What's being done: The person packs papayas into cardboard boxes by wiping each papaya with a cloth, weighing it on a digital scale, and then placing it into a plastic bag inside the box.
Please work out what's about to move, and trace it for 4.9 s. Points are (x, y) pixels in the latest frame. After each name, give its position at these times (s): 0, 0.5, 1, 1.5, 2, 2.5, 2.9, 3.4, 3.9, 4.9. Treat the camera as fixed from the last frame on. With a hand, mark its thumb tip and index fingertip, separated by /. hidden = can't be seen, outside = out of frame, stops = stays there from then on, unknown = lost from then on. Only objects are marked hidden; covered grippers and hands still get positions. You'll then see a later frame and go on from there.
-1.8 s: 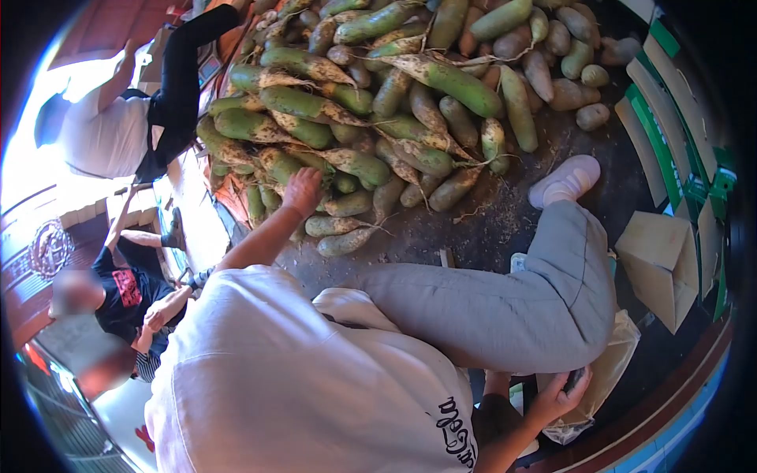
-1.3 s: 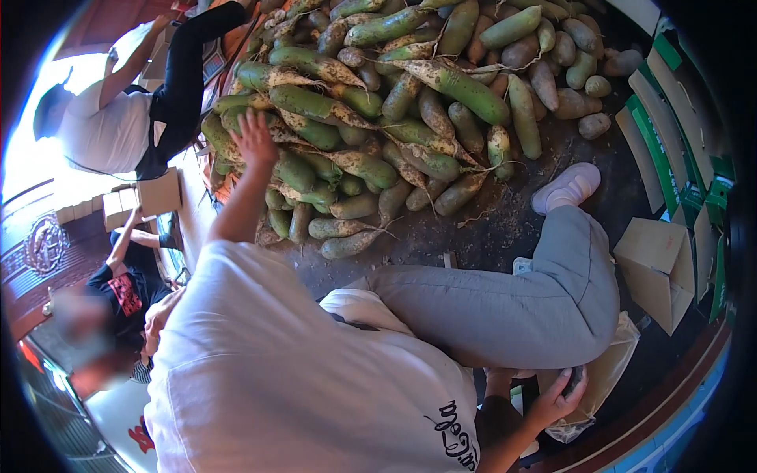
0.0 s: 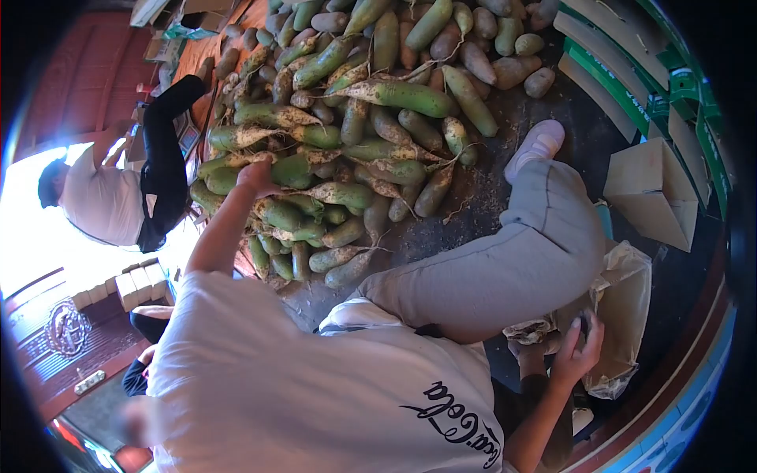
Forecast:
long green radish-like papaya with pale tapered tail: (290, 173) (479, 91) (556, 232) (565, 233) (521, 241) (518, 220) (513, 272) (536, 227) (546, 248) (543, 245)
dirty white cloth: (529, 332) (529, 332) (529, 332) (511, 319) (611, 258) (540, 256) (574, 233) (546, 256) (572, 247) (489, 285)
left hand: (277, 193)/(270, 163) (395, 146)/(397, 59) (533, 299)/(530, 232) (551, 299)/(541, 248) (504, 297)/(511, 244) (497, 271)/(487, 238) (495, 305)/(485, 291) (518, 277)/(504, 249) (525, 303)/(514, 259) (534, 259)/(517, 258)
right hand: (581, 322)/(588, 311) (633, 285)/(687, 252) (493, 323)/(505, 313) (516, 323)/(521, 315) (595, 267)/(601, 247) (545, 266)/(550, 257) (592, 241)/(580, 222) (549, 277)/(559, 262) (560, 266)/(576, 254) (500, 325)/(516, 300)

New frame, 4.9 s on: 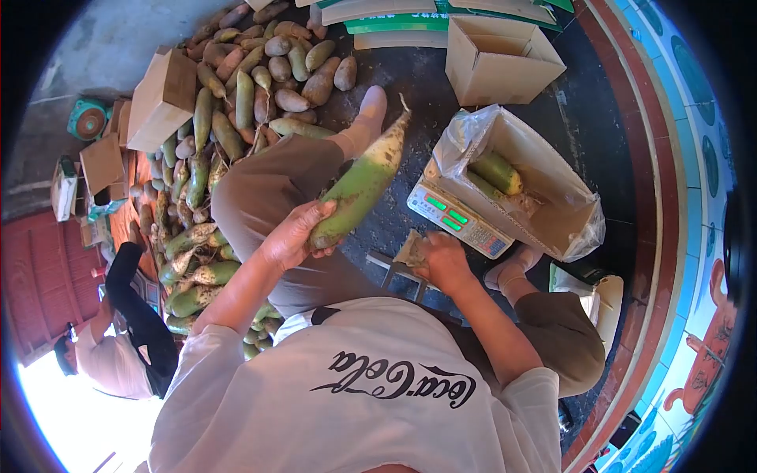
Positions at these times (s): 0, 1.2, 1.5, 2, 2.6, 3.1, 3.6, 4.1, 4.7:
long green radish-like papaya with pale tapered tail: (358, 186) (380, 196) (515, 187) (568, 152) (487, 183) (491, 179) (501, 179) stops
dirty white cloth: (413, 251) (437, 256) stops
left hand: (330, 202)/(344, 212) (231, 221)/(222, 215) (380, 164)/(380, 156) (470, 206)/(491, 184) (459, 210)/(476, 192) (457, 217)/(477, 193) (357, 149)/(361, 105) (240, 266)/(242, 270) (237, 260)/(229, 250)
right hand: (425, 273)/(419, 243) (391, 173)/(373, 138) (516, 203)/(539, 146) (558, 202)/(565, 147) (504, 205)/(500, 174) (494, 196)/(495, 166) (497, 189)/(498, 159) (498, 194)/(504, 186) (475, 207)/(482, 197)

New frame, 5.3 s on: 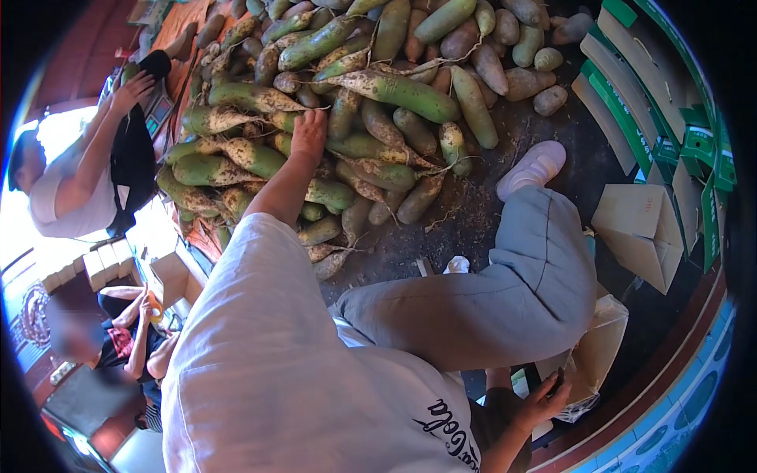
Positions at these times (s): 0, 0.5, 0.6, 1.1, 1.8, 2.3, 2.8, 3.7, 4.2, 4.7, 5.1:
plump green radish-like papaya with yellowish tail: (290, 121) (309, 130) (312, 129) (393, 97) (622, 382) (540, 374) (517, 318) (513, 297) (522, 287) (530, 301) (537, 322)
dirty white cloth: (475, 315) (475, 315) (475, 315) (475, 315) (475, 315) hidden hidden (530, 287) (536, 303) (527, 301) (531, 312)
left hand: (316, 132)/(320, 117) (307, 139)/(316, 121) (310, 145)/(313, 117) (333, 78)/(319, 60) (654, 305)/(645, 292) (564, 316)/(560, 315) (535, 314)/(540, 274) (524, 289)/(522, 245) (529, 276)/(525, 245) (538, 290)/(543, 251) (542, 311)/(550, 273)
right hand: (556, 376)/(562, 372) (561, 371)/(567, 368) (559, 373)/(565, 369) (625, 361)/(636, 349) (576, 385)/(624, 359) (533, 385)/(526, 356) (521, 320)/(503, 304) (513, 292)/(515, 279) (519, 312)/(538, 295) (512, 308)/(511, 286) (528, 309)/(512, 293)

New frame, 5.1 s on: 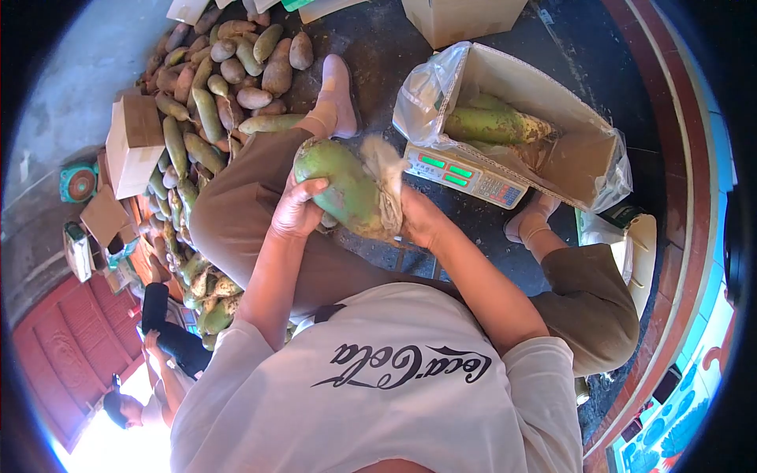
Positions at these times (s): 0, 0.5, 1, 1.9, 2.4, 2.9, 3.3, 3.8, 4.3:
plump green radish-like papaya with yellowish tail: (343, 189) (337, 175) (334, 186) (538, 184) (559, 162) (579, 137) (628, 147) (545, 160) (533, 164)
dirty white cloth: (386, 177) (398, 204) (399, 215) (455, 229) stops
left hand: (322, 182)/(329, 149) (309, 157)/(310, 135) (317, 159)/(304, 147) (419, 193)/(420, 179) (441, 202)/(443, 154) (575, 173)/(570, 111) (586, 176)/(572, 119) (484, 178)/(487, 169) (479, 183)/(481, 173)
right hand: (384, 179)/(362, 186) (396, 209)/(397, 201) (409, 222)/(413, 213) (575, 271)/(596, 204) (591, 158)/(599, 152) (614, 128)/(612, 102) (633, 219)/(658, 137) (543, 176)/(554, 139) (535, 182)/(544, 147)

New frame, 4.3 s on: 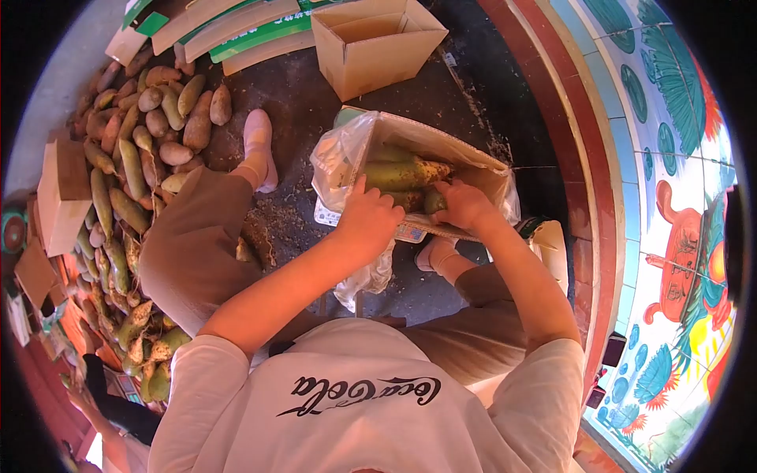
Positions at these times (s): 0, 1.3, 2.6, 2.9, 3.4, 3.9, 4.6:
slender green radish-like papaya: hidden (200, 325) (200, 325) (190, 314) (186, 322) (182, 319) (205, 315)
thick green radish-like papaya with dirt-speckled end: hidden (166, 347) (166, 347) (166, 347) (166, 347) (166, 347) (147, 383)
left hand: (388, 227)/(390, 219) (129, 286)/(122, 278) (209, 324)/(198, 308) (204, 318)/(180, 308) (200, 324)/(175, 319) (191, 324)/(168, 325) (164, 361)/(155, 354)
right hand: (438, 217)/(444, 185) (442, 199)/(450, 177) (399, 285)/(401, 277) (403, 290)/(407, 282) (403, 286)/(405, 275) (381, 272)/(388, 268) (390, 276)/(393, 266)

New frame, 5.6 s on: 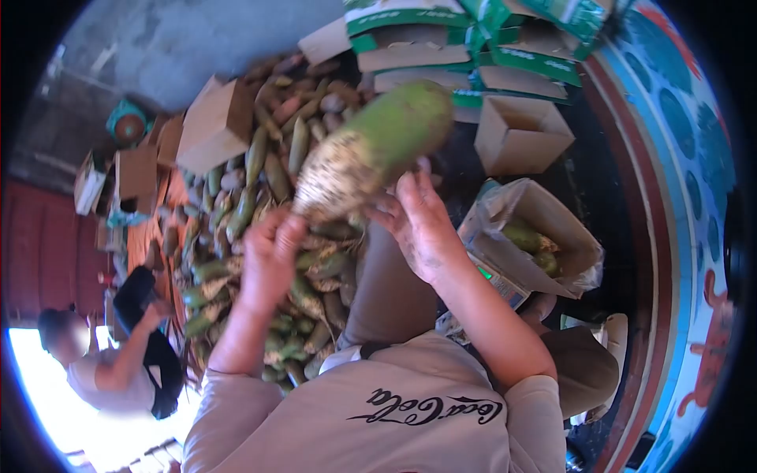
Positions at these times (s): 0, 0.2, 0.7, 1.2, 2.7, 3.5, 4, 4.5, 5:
thick green radish-like papaya with dirt-speckled end: (376, 148) (492, 177) (447, 264) (441, 259) (442, 262) (417, 246) (420, 238) (435, 239) (432, 245)
dirty white cloth: (452, 328) (452, 328) (452, 328) (461, 316) (457, 259) (462, 264) (455, 271) (467, 268) (465, 294)
left hand: (300, 216)/(304, 226) (414, 253)/(411, 229) (440, 250)/(432, 235) (445, 260)/(426, 239) (445, 284)/(438, 245) (411, 240)/(399, 220) (404, 223)/(403, 207) (428, 229)/(418, 202) (415, 220)/(411, 205)
right hand: (402, 180)/(394, 160) (469, 204)/(488, 165) (469, 301)/(476, 284) (469, 313)/(471, 304) (453, 232)/(445, 235) (459, 245)/(456, 241) (454, 256)/(449, 244) (467, 246)/(461, 240) (455, 273)/(456, 267)

